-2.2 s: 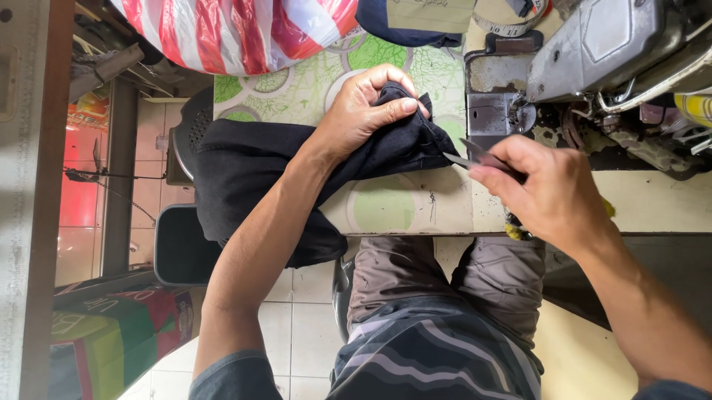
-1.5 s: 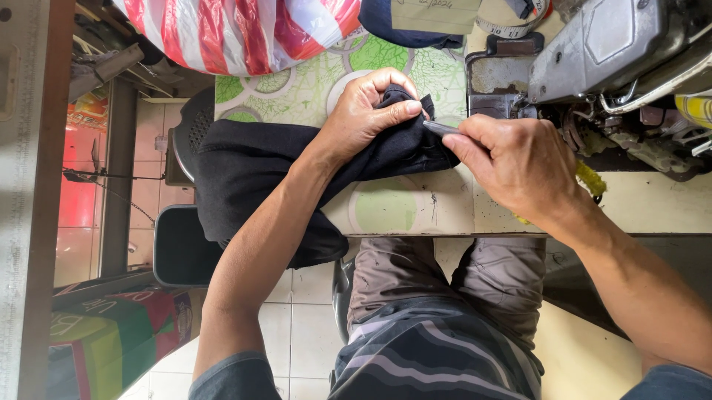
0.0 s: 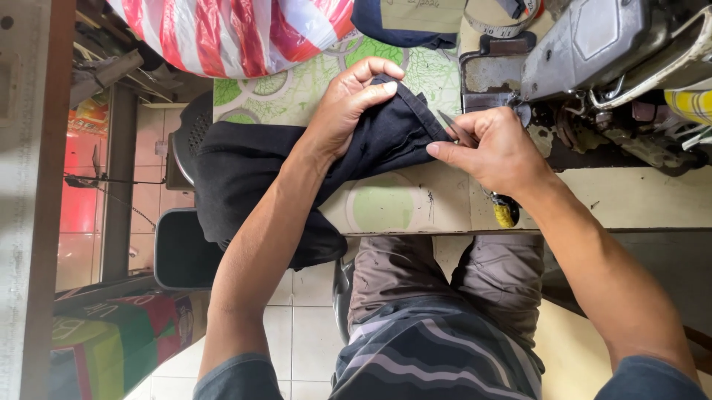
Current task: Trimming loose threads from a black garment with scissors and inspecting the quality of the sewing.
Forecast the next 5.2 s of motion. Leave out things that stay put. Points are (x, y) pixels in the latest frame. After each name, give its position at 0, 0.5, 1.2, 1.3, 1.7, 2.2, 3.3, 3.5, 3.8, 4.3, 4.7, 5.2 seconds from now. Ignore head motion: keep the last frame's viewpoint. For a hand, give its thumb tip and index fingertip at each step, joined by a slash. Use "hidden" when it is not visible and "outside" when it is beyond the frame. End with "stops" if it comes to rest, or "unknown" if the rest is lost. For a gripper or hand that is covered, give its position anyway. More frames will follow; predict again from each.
black trousers: (347, 167) (344, 168) (341, 168) (340, 170) (338, 170) (340, 172) (342, 173) (343, 173) (342, 173) (340, 175) (341, 175) (335, 175)
scissors with yellow-wrapped handle: (469, 144) (472, 138) (476, 95) (481, 96) (460, 130) (454, 116) (472, 132) (468, 128) (469, 129) (462, 122) (464, 132) (493, 153)
left hand: (396, 88)/(399, 77) (384, 88)/(396, 67) (383, 108)/(403, 73) (384, 108)/(404, 74) (397, 94)/(405, 76) (407, 103)/(406, 103) (406, 103)/(401, 108) (411, 107)/(408, 109) (410, 108)/(409, 110) (409, 109)/(410, 107) (416, 127)/(420, 93) (396, 81)/(390, 98)
right hand: (429, 147)/(478, 156) (435, 149)/(480, 152) (437, 76)/(467, 117) (439, 79)/(470, 121) (428, 125)/(445, 137) (418, 110)/(414, 107) (448, 134)/(458, 139) (440, 125)/(451, 134) (434, 114)/(441, 132) (429, 118)/(438, 133) (423, 138)/(436, 143) (445, 164)/(505, 155)

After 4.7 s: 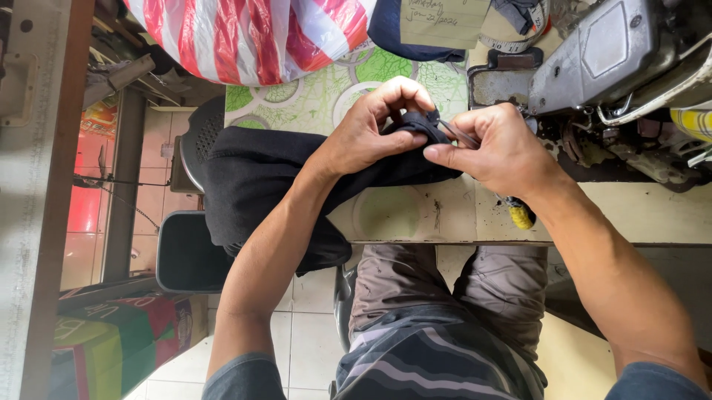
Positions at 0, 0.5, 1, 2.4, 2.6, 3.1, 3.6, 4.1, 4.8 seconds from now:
scissors with yellow-wrapped handle: (474, 144) (503, 167) (498, 165) (467, 140) (458, 143) (481, 141) (490, 162) (483, 152) (466, 147)
left hand: (428, 139)/(432, 106) (409, 94)/(403, 110) (411, 129)/(426, 118) (419, 138)/(426, 131) (432, 140)/(426, 136) (419, 140)/(425, 127) (415, 133)/(426, 117) (416, 132)/(430, 133) (420, 135)/(430, 132)
right hand: (433, 150)/(446, 155) (454, 176)/(514, 168) (454, 173)/(499, 177) (446, 133)/(441, 139) (445, 138)/(447, 140) (442, 135)/(450, 136) (455, 157)/(461, 157) (448, 145)/(447, 142) (437, 135)/(441, 144)

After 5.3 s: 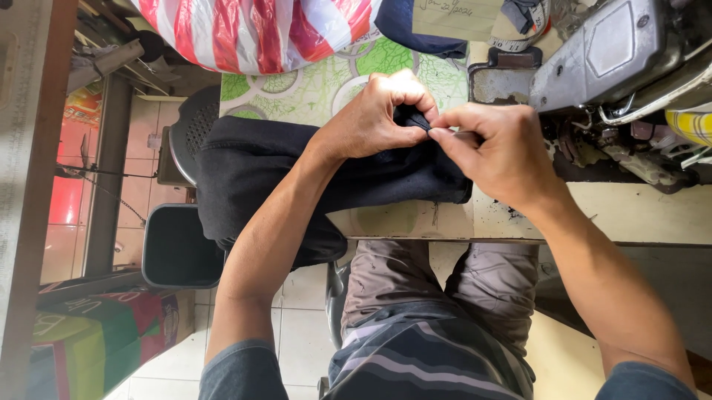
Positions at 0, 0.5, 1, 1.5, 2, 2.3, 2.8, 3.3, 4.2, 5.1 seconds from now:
black trousers: (349, 181) (349, 182) (349, 182) (349, 182) (348, 185) (347, 190) (344, 188) (341, 189) (347, 195) (353, 199)
scissors with yellow-wrapped handle: (469, 138) (509, 139) (493, 145) (482, 142) (483, 172) (445, 196) (477, 136) (503, 148) (495, 149) (498, 156)
left hand: (423, 131)/(433, 128) (426, 132)/(431, 127) (429, 134)/(431, 130) (426, 134)/(431, 133) (409, 130)/(427, 126) (411, 118)/(422, 119) (420, 130)/(437, 95) (413, 103)/(412, 116) (428, 121)/(426, 111) (442, 135)/(438, 123)
right hand: (434, 132)/(435, 130) (474, 121)/(475, 145) (457, 146)/(475, 152) (440, 144)/(455, 143) (439, 173)/(469, 184) (404, 187)/(415, 184) (440, 138)/(443, 116) (459, 137)/(440, 145) (462, 146)/(464, 124) (468, 137)/(468, 145)

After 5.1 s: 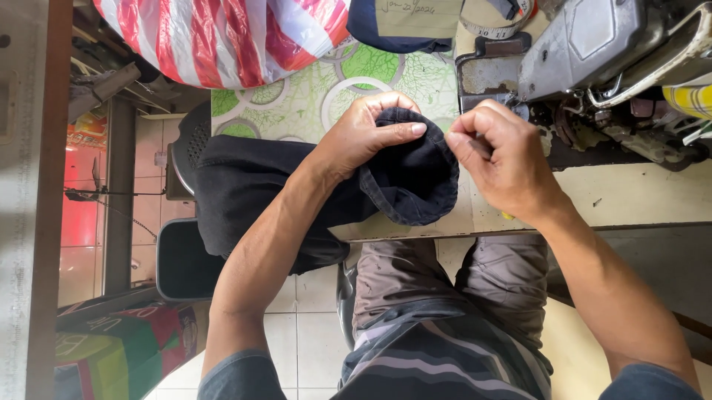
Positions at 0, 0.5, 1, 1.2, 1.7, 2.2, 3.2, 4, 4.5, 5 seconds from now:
black trousers: (343, 202) (342, 201) (342, 200) (342, 201) (342, 201) (344, 198) (322, 181) (333, 178) (323, 171) (324, 170)
scissors with yellow-wrapped handle: (484, 148) (503, 163) (486, 147) (484, 146) (484, 148) (536, 169) (563, 170) stops
left hand: (426, 131)/(421, 119) (419, 123)/(413, 117) (419, 124)/(418, 117) (419, 125)/(416, 117) (417, 125)/(415, 116) (413, 116)/(412, 107) (354, 69)/(353, 64) (381, 98)/(396, 87) (380, 83)/(384, 93) (372, 81)/(376, 87)
right hand: (453, 131)/(454, 138) (464, 159)/(473, 162) (443, 147)/(456, 147) (440, 145)/(457, 146) (431, 144)/(456, 144) (471, 153)/(478, 147) (409, 111)/(416, 70) (408, 128)/(416, 124) (418, 137)/(417, 110) (425, 125)/(424, 111)

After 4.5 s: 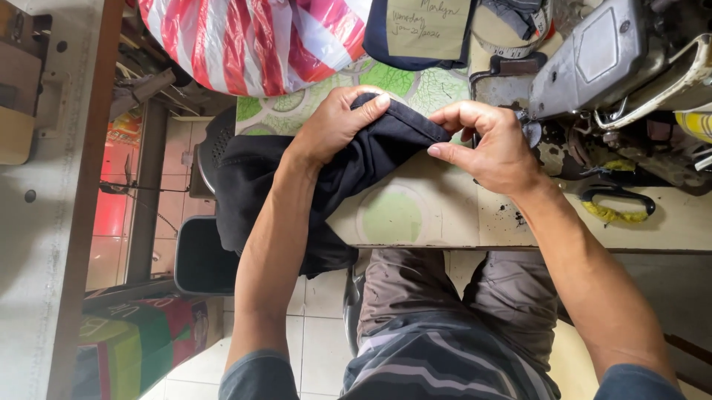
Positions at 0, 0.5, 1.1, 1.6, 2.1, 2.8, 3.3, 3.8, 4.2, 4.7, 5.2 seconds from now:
black trousers: (338, 178) (339, 177) (335, 180) (338, 183) (336, 186) (334, 188) (332, 187) (334, 187) (333, 187) (331, 190) (330, 192)
scissors with yellow-wrapped handle: (574, 190) (574, 190) (574, 190) (574, 190) (574, 190) (549, 187) (471, 162) (467, 160) (468, 162) (449, 171) (458, 167)
left hand: (396, 99)/(399, 108) (389, 96)/(393, 102) (385, 96)/(388, 101) (384, 98)/(379, 107) (397, 103)/(399, 110) (396, 115)/(405, 116) stops
right hand: (431, 151)/(431, 125) (438, 139)/(437, 127) (458, 130)/(454, 147) (397, 124)/(396, 126) (428, 157)/(427, 166) (526, 179)/(527, 170) (440, 159)/(453, 159) (433, 154)/(448, 163) (433, 156)/(450, 167) (416, 176)/(424, 169) (421, 167)/(432, 168)

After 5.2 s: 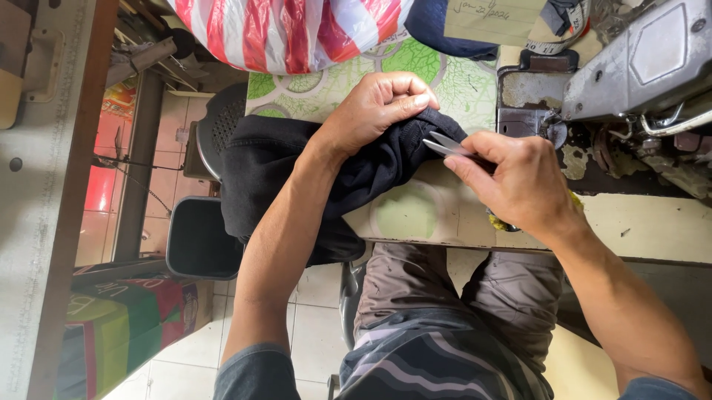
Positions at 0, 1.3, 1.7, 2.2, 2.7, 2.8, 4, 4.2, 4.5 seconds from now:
black trousers: (352, 181) (363, 168) (354, 186) (350, 167) (345, 189) (347, 193) (338, 190) (343, 196) (289, 211)
scissors with yellow-wrapped handle: (484, 163) (600, 193) (593, 192) stops
left hand: (431, 100)/(436, 110) (440, 111)/(443, 106) (484, 246)/(487, 228) (402, 215)/(415, 205) (387, 223)/(401, 225) (389, 229)/(404, 233) (308, 238)/(246, 209) (244, 234)/(243, 204) (177, 252)/(160, 234)
right hand: (450, 160)/(461, 163) (534, 194)/(538, 177) (466, 161)/(465, 171) (507, 167)/(487, 152) (500, 169)/(488, 154) (516, 165)/(501, 143) (468, 243)/(485, 208) (448, 293)/(450, 280) (374, 334)/(372, 279)

